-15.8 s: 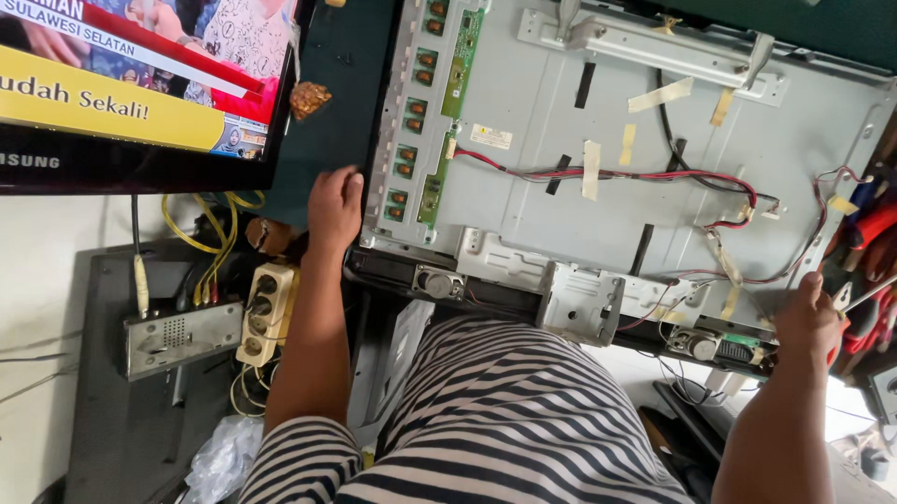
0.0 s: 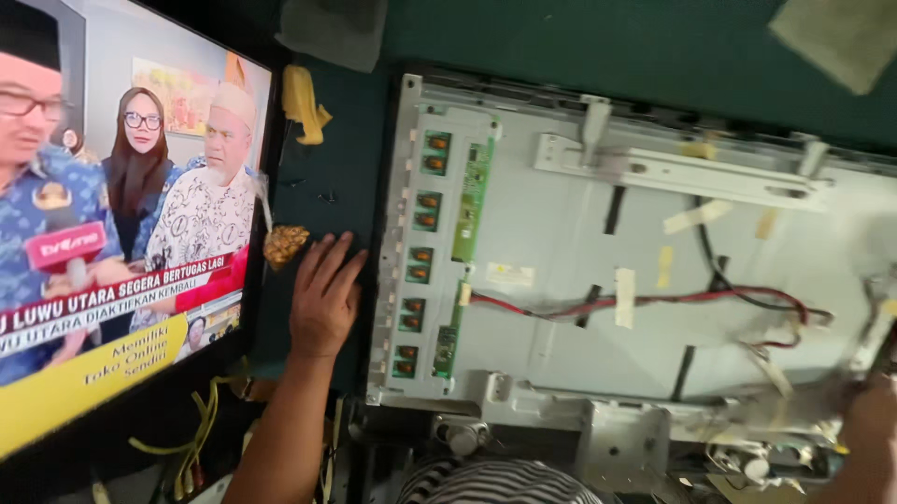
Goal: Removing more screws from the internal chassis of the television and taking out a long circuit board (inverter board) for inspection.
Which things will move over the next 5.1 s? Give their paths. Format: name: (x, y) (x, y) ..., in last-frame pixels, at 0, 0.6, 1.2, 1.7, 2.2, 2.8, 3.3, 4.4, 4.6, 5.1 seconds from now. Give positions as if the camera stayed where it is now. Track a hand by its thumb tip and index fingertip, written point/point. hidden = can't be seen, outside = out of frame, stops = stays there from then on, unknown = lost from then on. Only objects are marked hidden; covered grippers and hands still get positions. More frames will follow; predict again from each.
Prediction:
yellow and black screwdriver: hidden (864, 403) (864, 403) (864, 403) (882, 389) outside hidden (324, 379) (337, 375) (333, 390)
red and black cable with white connector: (645, 298) (645, 298) (645, 298) (645, 298) (645, 298) (645, 298) (645, 298) (623, 300) (625, 296) (623, 317)
left hand: (347, 281)/(365, 261) (317, 404)/(313, 396) (300, 412)/(308, 405) (367, 431)/(345, 435) (372, 414)/(341, 405) (377, 412)/(351, 392) (369, 438)/(367, 424) (362, 429)/(352, 426) (363, 430)/(357, 428) (364, 438)/(357, 438)
right hand: (841, 435)/(860, 409) (837, 394)/(828, 369) (831, 442)/(828, 414) (869, 466)/(895, 468) (840, 397)/(867, 406) outside unknown

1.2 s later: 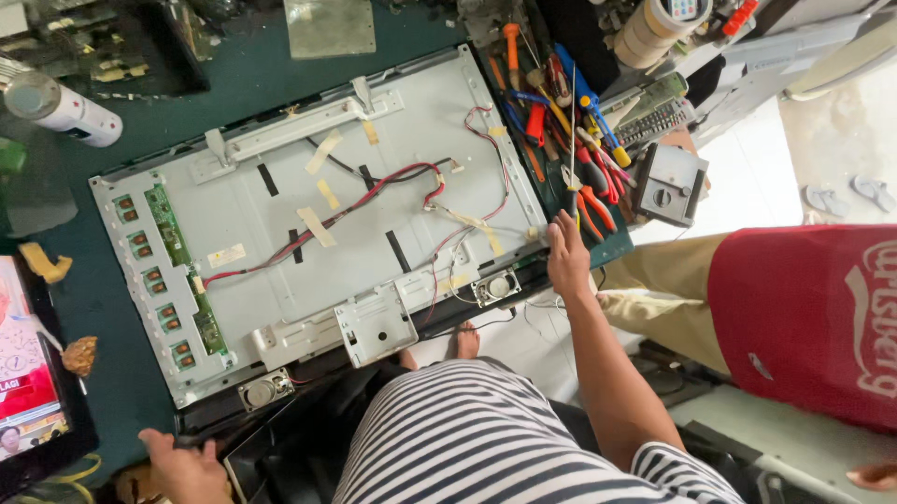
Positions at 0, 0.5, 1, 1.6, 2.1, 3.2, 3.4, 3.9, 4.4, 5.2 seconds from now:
yellow and black screwdriver: (572, 196) (572, 196) (570, 179) (607, 202) hidden (145, 401) (154, 393) (149, 402) (13, 392) outside
red and black cable with white connector: (331, 221) (331, 221) (331, 221) (331, 221) (331, 221) (345, 224) (342, 220) (335, 231) (212, 297) (212, 297)
left hand: (135, 437)/(169, 443) (236, 444)/(219, 458) (204, 413)/(168, 415) (209, 410)/(187, 407) (175, 417)/(163, 404) (206, 432)/(194, 433) (206, 432)/(198, 431) (203, 435)/(194, 436) (164, 396)/(181, 363) (208, 376)/(216, 360)
right hand: (554, 235)/(562, 221) (595, 235)/(615, 226) (561, 204)/(584, 199) (615, 216)/(618, 209) unknown

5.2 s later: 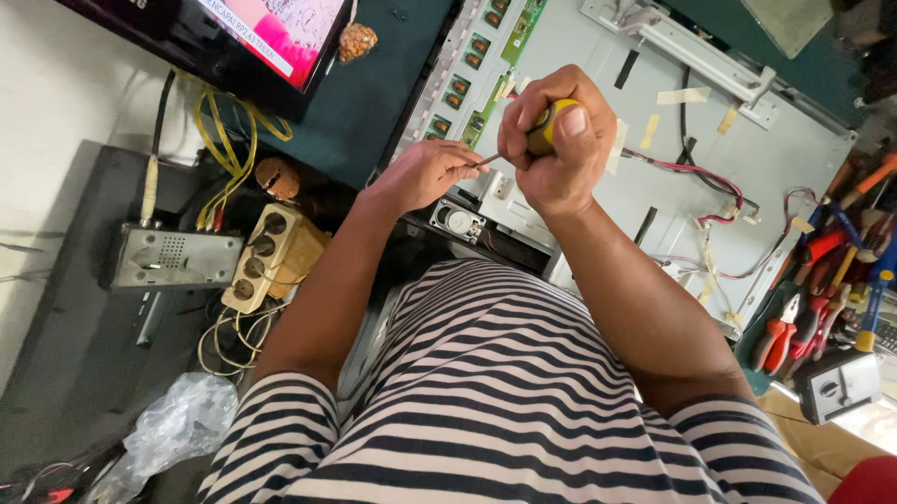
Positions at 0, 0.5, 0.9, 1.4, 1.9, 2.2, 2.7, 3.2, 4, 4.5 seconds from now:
yellow and black screwdriver: (535, 140) (510, 153) (514, 146) (498, 149) (488, 156) (497, 160) (534, 157) (657, 101) (674, 122) (612, 109)
left hand: (480, 183)/(488, 175) (476, 185)/(482, 175) (481, 181)/(483, 173) (486, 177)/(468, 174) (457, 189)/(457, 174) (465, 185)/(462, 180) (468, 186)/(463, 185) (475, 174)/(462, 178) (472, 172)/(459, 179) (416, 168)/(414, 158)
right hand: (569, 116)/(527, 128) (545, 145)/(523, 123) (561, 153)/(523, 117) (477, 192)/(474, 168) (471, 174)/(480, 164) (472, 182)/(477, 169) (488, 181)/(494, 161) (582, 115)/(594, 111) (602, 132)/(616, 127) (545, 129)/(558, 119)

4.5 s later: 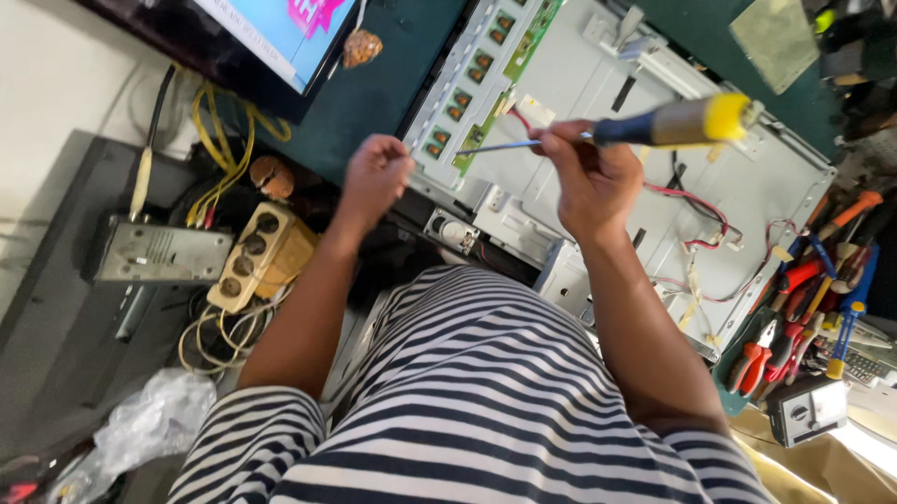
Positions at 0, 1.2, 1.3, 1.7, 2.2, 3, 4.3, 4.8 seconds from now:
yellow and black screwdriver: (610, 132) (449, 115) (437, 112) (442, 130) (423, 144) (393, 138) (645, 52) (629, 32)
left hand: (412, 172)/(410, 162) (426, 163)/(427, 154) (423, 161)/(425, 156) (400, 168)/(399, 178) (409, 172)/(407, 185) (412, 171)/(404, 181) (418, 172)/(411, 170) (389, 174)/(391, 171)
right hand: (543, 146)/(557, 137) (417, 152)/(441, 153) (412, 159)/(438, 128) (428, 134)/(393, 104) (456, 116)/(385, 140) (400, 161)/(404, 144) (592, 76)/(600, 62) (591, 56)/(598, 47)

